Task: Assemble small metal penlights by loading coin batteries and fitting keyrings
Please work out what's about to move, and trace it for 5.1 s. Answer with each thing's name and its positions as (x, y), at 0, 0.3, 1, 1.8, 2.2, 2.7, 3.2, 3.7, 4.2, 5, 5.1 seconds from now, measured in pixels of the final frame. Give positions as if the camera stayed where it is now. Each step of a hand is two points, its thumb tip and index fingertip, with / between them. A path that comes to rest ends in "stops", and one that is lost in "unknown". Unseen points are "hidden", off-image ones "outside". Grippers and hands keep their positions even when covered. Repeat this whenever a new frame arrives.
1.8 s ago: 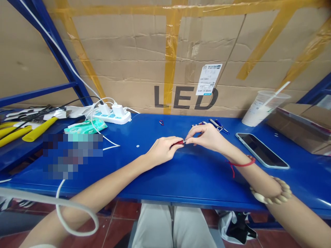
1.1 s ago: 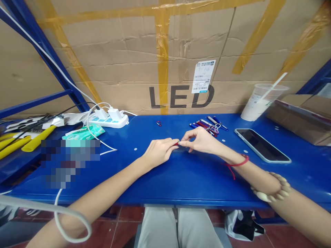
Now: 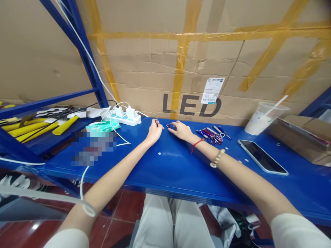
red metal penlight: (164, 128) (160, 124) (177, 132) (180, 135) (183, 140) (181, 140) (184, 144) (208, 130) hidden hidden hidden
red carabiner keyring: (169, 126) (168, 132) (183, 142) (186, 142) (191, 132) (187, 134) (193, 149) hidden hidden hidden hidden
bunch of red, blue and silver penlights: (213, 134) (213, 134) (213, 134) (213, 134) (213, 134) (213, 134) (213, 134) (213, 134) (208, 136) (180, 135) (177, 134)
right hand: (169, 129)/(170, 125) (170, 133)/(170, 134) (184, 144)/(182, 136) (187, 143)/(188, 150) (194, 134)/(188, 132) (191, 139)/(183, 135) (188, 146)/(185, 146) (203, 129)/(207, 130) (205, 127)/(208, 126) (153, 136)/(160, 124) (152, 132)/(158, 121)

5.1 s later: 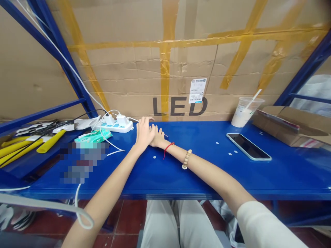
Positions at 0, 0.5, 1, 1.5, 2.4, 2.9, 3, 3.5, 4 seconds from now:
bunch of red, blue and silver penlights: (172, 136) (153, 137) stops
blue metal penlight: hidden (164, 134) (180, 141) (182, 142) stops
left hand: (152, 125)/(154, 121) (159, 129)/(163, 127) (174, 137)/(174, 144) (169, 129)/(171, 134) (170, 132)/(174, 136) stops
right hand: (145, 137)/(150, 125) (168, 135)/(168, 135) (176, 145)/(171, 138) (178, 143)/(174, 147) (177, 145)/(174, 147) (178, 143)/(174, 143) stops

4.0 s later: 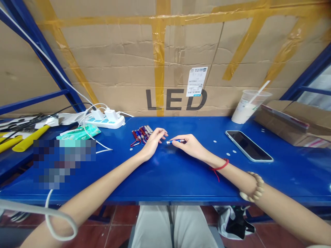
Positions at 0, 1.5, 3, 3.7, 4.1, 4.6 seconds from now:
blue metal penlight: (175, 141) (194, 126) (197, 127) stops
silver metal penlight: (149, 130) hidden (167, 136) (176, 134) stops
left hand: (165, 130)/(167, 134) (150, 127)/(154, 126) (165, 136)/(166, 131) (155, 141)/(168, 132) (157, 136)/(163, 129) (156, 131)/(155, 135)
right hand: (171, 141)/(168, 143) (195, 129)/(192, 127) (173, 137)/(169, 136) (174, 135)/(168, 133) (173, 136)/(168, 135) (173, 137)/(168, 136)

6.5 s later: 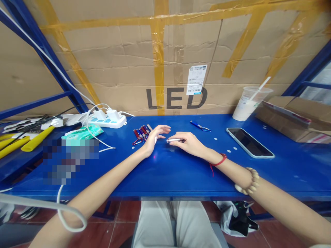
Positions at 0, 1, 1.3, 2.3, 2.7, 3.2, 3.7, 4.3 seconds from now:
silver metal penlight: (174, 141) (173, 141) (174, 135) (197, 125) stops
silver metal penlight: (149, 127) (149, 127) (149, 127) (165, 137) (172, 137) (173, 137) (175, 136) (176, 138)
left hand: (163, 129)/(170, 128) (163, 129)/(170, 129) (161, 131)/(168, 128) (166, 139)/(173, 137) (164, 134)/(169, 131) (171, 138)/(172, 137) (170, 135)/(173, 128) (163, 128)/(169, 127)
right hand: (170, 142)/(167, 142) (171, 139)/(166, 143) (173, 135)/(168, 134) (178, 133)/(177, 131) (176, 139)/(173, 137) (172, 138)/(168, 138) (173, 136)/(172, 139) (171, 139)/(170, 140)

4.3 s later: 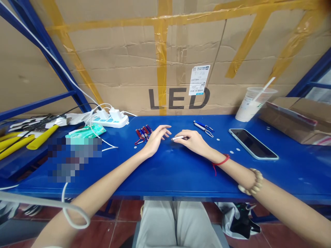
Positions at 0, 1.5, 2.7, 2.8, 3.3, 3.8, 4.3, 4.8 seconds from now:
silver metal penlight: (179, 138) (171, 132) (170, 136) (172, 137) (172, 139) (175, 141) (171, 135) (175, 136)
left hand: (166, 128)/(171, 127) (170, 131)/(174, 130) (177, 134)/(177, 139) (178, 136)/(178, 139) (176, 140)/(177, 141) (176, 143)/(177, 145) (175, 136)/(177, 133) (176, 139)/(176, 127)
right hand: (174, 139)/(173, 140) (180, 141)/(175, 125) (180, 133)/(178, 126) (180, 134)/(178, 127) (178, 141)/(179, 140) (176, 139)/(180, 145) (179, 130)/(175, 133) (176, 140)/(171, 139)

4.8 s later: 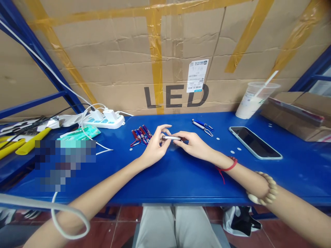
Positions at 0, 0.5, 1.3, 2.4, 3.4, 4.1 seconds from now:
silver metal penlight: (171, 138) (175, 139) (174, 142) (173, 146) stops
left hand: (173, 140)/(172, 127) (162, 127)/(167, 126) (162, 129)/(167, 129) (157, 127)/(169, 127) (164, 131)/(174, 132) (165, 132)/(175, 134)
right hand: (173, 142)/(168, 140) (172, 138)/(171, 145) (171, 143)/(175, 148) (170, 149)/(176, 154) (169, 150)/(174, 153) (170, 149)/(173, 154)

